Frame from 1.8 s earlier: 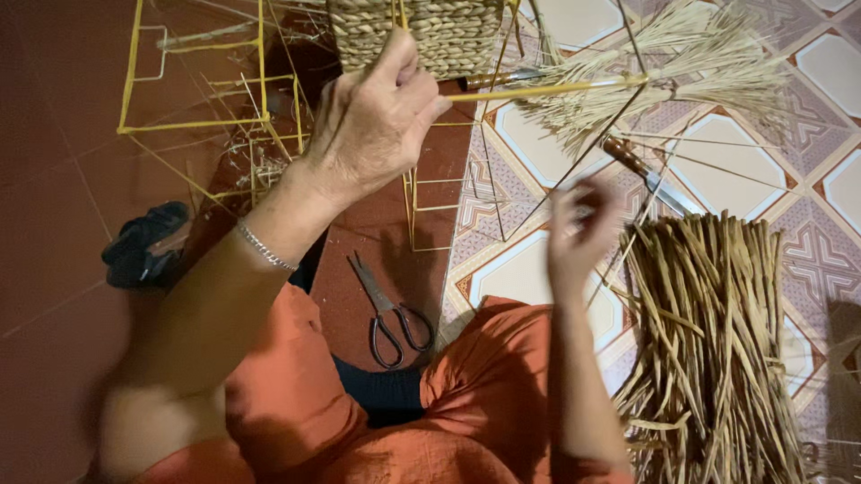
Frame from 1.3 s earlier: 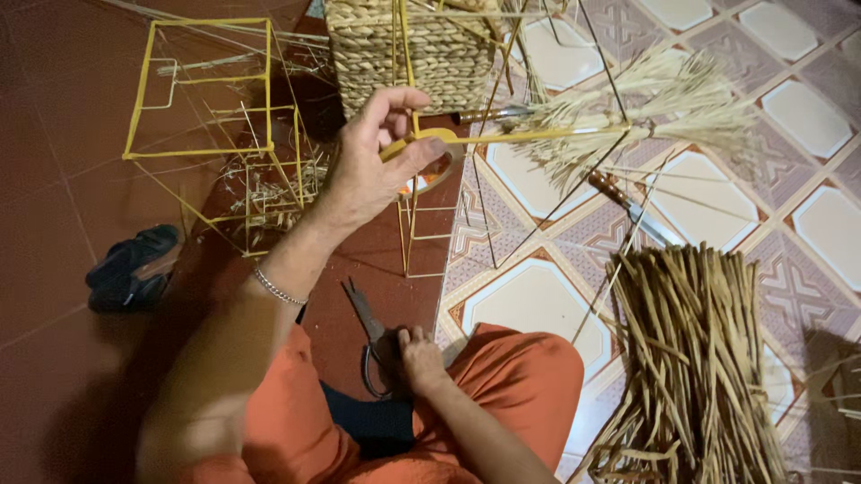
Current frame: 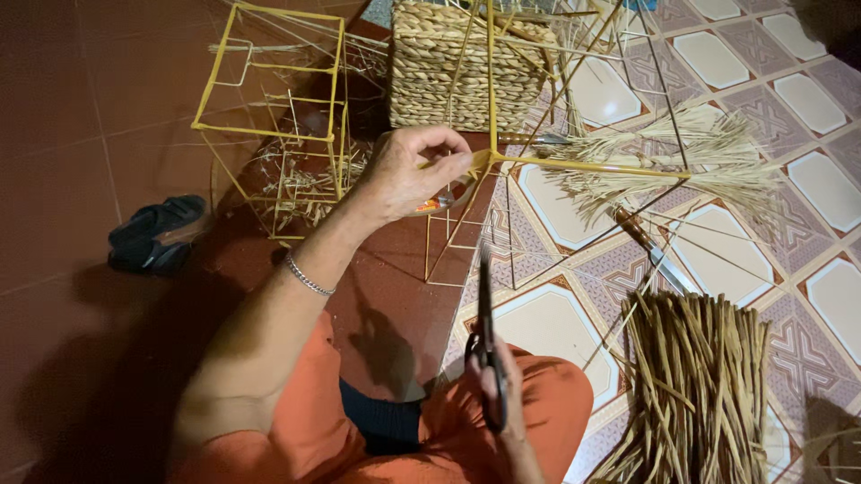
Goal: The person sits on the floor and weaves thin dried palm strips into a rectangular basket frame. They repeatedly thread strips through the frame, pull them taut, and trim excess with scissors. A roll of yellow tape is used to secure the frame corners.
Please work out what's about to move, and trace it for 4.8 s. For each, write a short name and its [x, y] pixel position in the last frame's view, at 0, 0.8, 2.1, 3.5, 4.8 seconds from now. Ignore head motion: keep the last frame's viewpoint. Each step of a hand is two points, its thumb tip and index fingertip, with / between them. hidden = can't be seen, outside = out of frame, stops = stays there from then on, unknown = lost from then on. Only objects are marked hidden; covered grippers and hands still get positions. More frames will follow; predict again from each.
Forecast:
black-handled scissors: [486, 336] [497, 260] [393, 333] [406, 348] [406, 348]
roll of yellow tape: [437, 186] [446, 183] hidden [483, 217] [412, 208]
yellow-taped wire basket frame: [554, 148] [554, 148] [554, 148] [568, 163] [520, 152]
left hand: [468, 159]/[467, 160] [470, 162]/[467, 162] [501, 206]/[491, 203] [526, 172]/[520, 177] [433, 162]/[427, 170]
right hand: [495, 353]/[479, 347] [506, 296]/[479, 268] [395, 363]/[408, 327] [601, 159]/[590, 148] [601, 211]/[584, 194]

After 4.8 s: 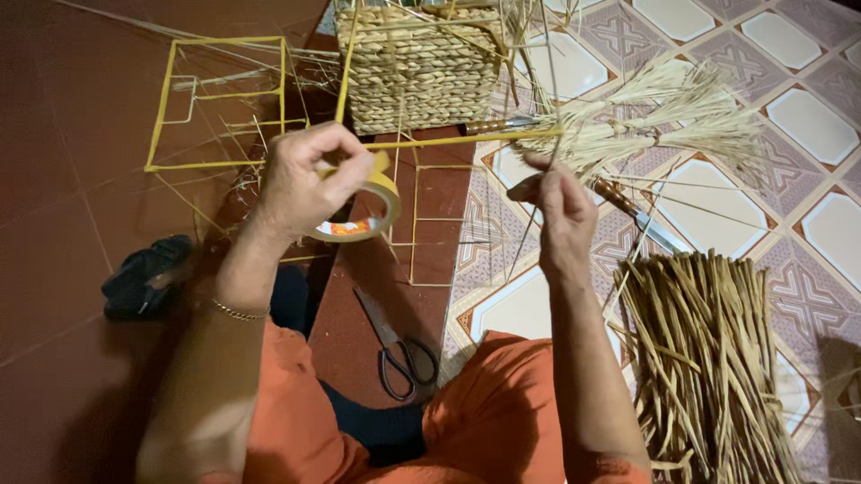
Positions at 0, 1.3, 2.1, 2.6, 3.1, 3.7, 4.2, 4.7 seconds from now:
roll of yellow tape: [352, 204] [340, 234] [340, 204] [343, 205] [450, 248] [465, 235] [504, 180] [514, 158]
yellow-taped wire basket frame: [451, 128] [429, 107] [466, 125] [483, 119] stops
left hand: [364, 155]/[360, 164] [362, 192]/[362, 194] [341, 153]/[344, 155] [360, 183]/[362, 184] [469, 230]/[473, 225] [476, 263]/[479, 216] [530, 183]/[536, 181] [557, 161]/[557, 160]
right hand: [546, 172]/[529, 158] [480, 150]/[471, 154] [626, 124]/[623, 119] [629, 151]/[645, 128] [485, 237]/[482, 221] [549, 199]/[549, 208] [647, 131]/[650, 144] [654, 110]/[655, 121]

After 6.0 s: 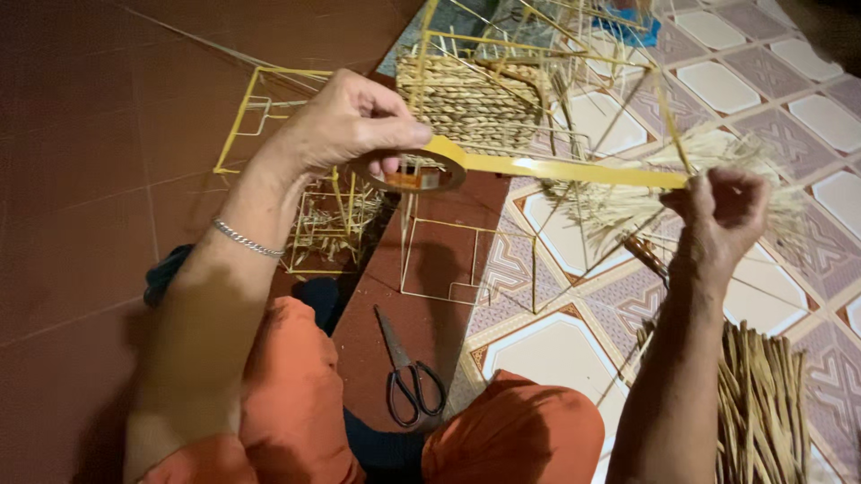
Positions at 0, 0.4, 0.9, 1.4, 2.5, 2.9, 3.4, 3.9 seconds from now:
roll of yellow tape: [414, 161] [376, 147] [376, 140] hidden hidden hidden hidden hidden
left hand: [423, 130]/[416, 140] [407, 133]/[371, 134] [409, 128]/[377, 128] [418, 134]/[423, 128] [455, 192]/[437, 201] [458, 193]/[439, 201] stops
right hand: [702, 176]/[721, 178] [705, 179]/[724, 180] [708, 181]/[731, 181] [710, 188]/[698, 181] [710, 160]/[706, 178] [644, 164]/[644, 169] [607, 167]/[603, 173] [557, 178]/[551, 167]

